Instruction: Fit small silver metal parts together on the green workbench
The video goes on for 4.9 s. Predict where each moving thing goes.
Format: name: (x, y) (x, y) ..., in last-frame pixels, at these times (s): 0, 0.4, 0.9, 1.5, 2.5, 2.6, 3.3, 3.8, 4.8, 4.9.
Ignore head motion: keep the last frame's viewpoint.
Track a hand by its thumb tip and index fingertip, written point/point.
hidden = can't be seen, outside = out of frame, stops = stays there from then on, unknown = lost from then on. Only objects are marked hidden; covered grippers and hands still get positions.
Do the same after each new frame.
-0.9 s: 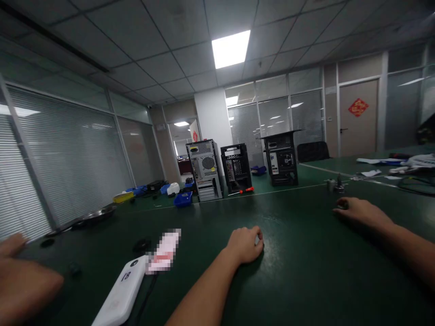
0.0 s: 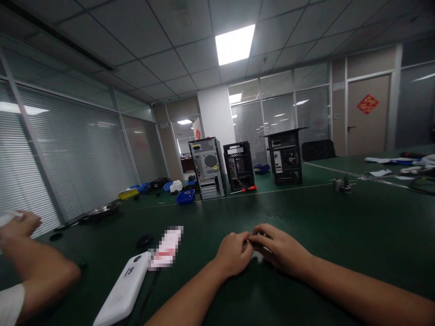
silver metal cylinder: hidden hidden (263, 245) hidden (330, 210) (330, 210) (329, 210) (327, 211) (330, 214) (326, 215)
left hand: (251, 244)/(253, 247) (255, 246)/(252, 248) (256, 245)/(256, 244) (258, 244)/(257, 246) (253, 246)/(251, 239) (254, 247)/(251, 239) (254, 248)/(251, 235) (254, 247)/(251, 236) stops
right hand: (260, 249)/(248, 240) (258, 250)/(250, 237) (264, 250)/(256, 239) (268, 224)/(268, 224) (338, 193)/(339, 190) (342, 196)/(342, 194) (329, 204)/(328, 202) (326, 203)/(328, 204) (327, 203)/(329, 207) (326, 204)/(325, 205)

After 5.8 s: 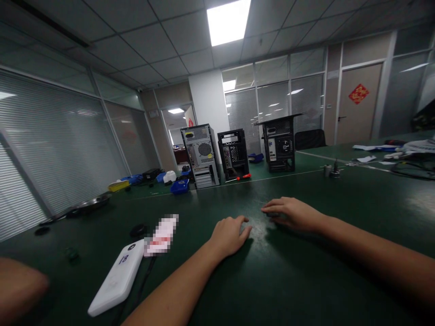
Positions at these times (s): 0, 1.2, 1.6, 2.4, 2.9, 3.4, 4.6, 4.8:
silver metal cylinder: (274, 215) hidden hidden hidden hidden (329, 194) (334, 197) (333, 197)
small silver metal part: (244, 226) (247, 228) (248, 231) (250, 237) stops
left hand: (252, 228)/(248, 221) (254, 231)/(251, 224) (261, 231)/(256, 233) (259, 238)/(255, 237) stops
right hand: (274, 221)/(261, 212) (271, 227)/(254, 215) (263, 236)/(258, 230) (316, 184)/(314, 187) (315, 183)/(315, 185) (335, 179)/(332, 175) (332, 188)/(332, 187) (330, 188)/(334, 189)

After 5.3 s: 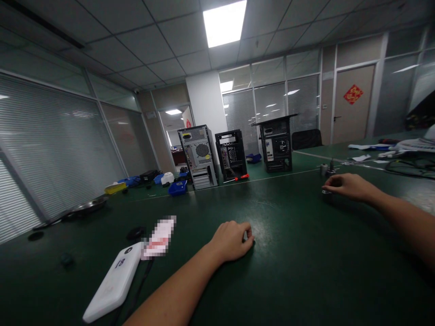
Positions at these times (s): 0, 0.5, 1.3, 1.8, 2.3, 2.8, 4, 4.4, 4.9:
left hand: (254, 241)/(250, 238) (254, 240)/(251, 238) (254, 240)/(250, 238) (254, 240)/(251, 239) (255, 234)/(251, 235) (253, 227)/(252, 236) (256, 228)/(253, 236) (254, 232)/(253, 235) (255, 232)/(254, 235)
right hand: (325, 189)/(327, 188) (323, 189)/(325, 188) (323, 189)/(325, 190) (324, 197)/(319, 190) (273, 221)/(260, 214) (263, 234)/(247, 222) (268, 208)/(268, 209) (307, 188)/(307, 190) (310, 185)/(310, 186)

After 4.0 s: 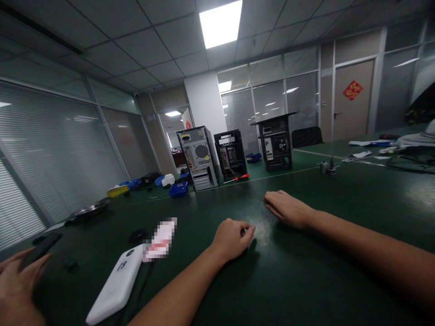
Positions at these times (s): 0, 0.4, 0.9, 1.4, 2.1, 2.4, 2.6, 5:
right hand: (267, 208)/(267, 209) (306, 186)/(306, 189) (309, 184)/(309, 184) (316, 185)/(315, 183) (320, 185)/(319, 184) (321, 185)/(321, 183) (322, 186)/(321, 183) (318, 187)/(321, 188)

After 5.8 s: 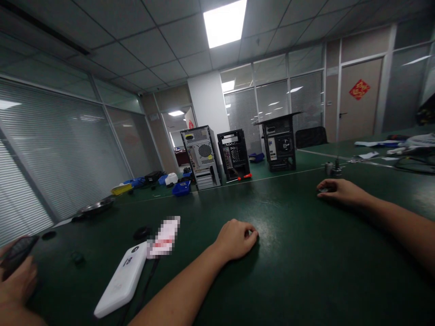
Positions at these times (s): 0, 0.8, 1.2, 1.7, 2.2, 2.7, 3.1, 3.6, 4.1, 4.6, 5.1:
silver metal cylinder: (324, 191) (263, 224) (261, 225) hidden hidden hidden (319, 194) (318, 194) (318, 194) (320, 194) (317, 191)
small silver metal part: (249, 233) hidden hidden (246, 230) (250, 235) (254, 240) (255, 239) (255, 239) (255, 238) hidden hidden
right hand: (320, 196)/(319, 190) (265, 231)/(251, 221) (265, 234)/(247, 220) (265, 233)/(256, 224) (274, 206)/(273, 207) unknown

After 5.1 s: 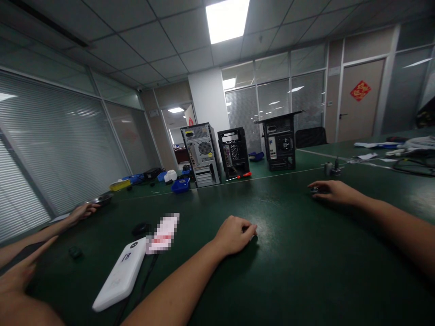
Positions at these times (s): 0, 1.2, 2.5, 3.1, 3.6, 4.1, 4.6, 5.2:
silver metal cylinder: (316, 190) (262, 223) hidden hidden (323, 192) (323, 192) (320, 192) hidden
right hand: (316, 195)/(311, 188) (268, 230)/(254, 222) unknown

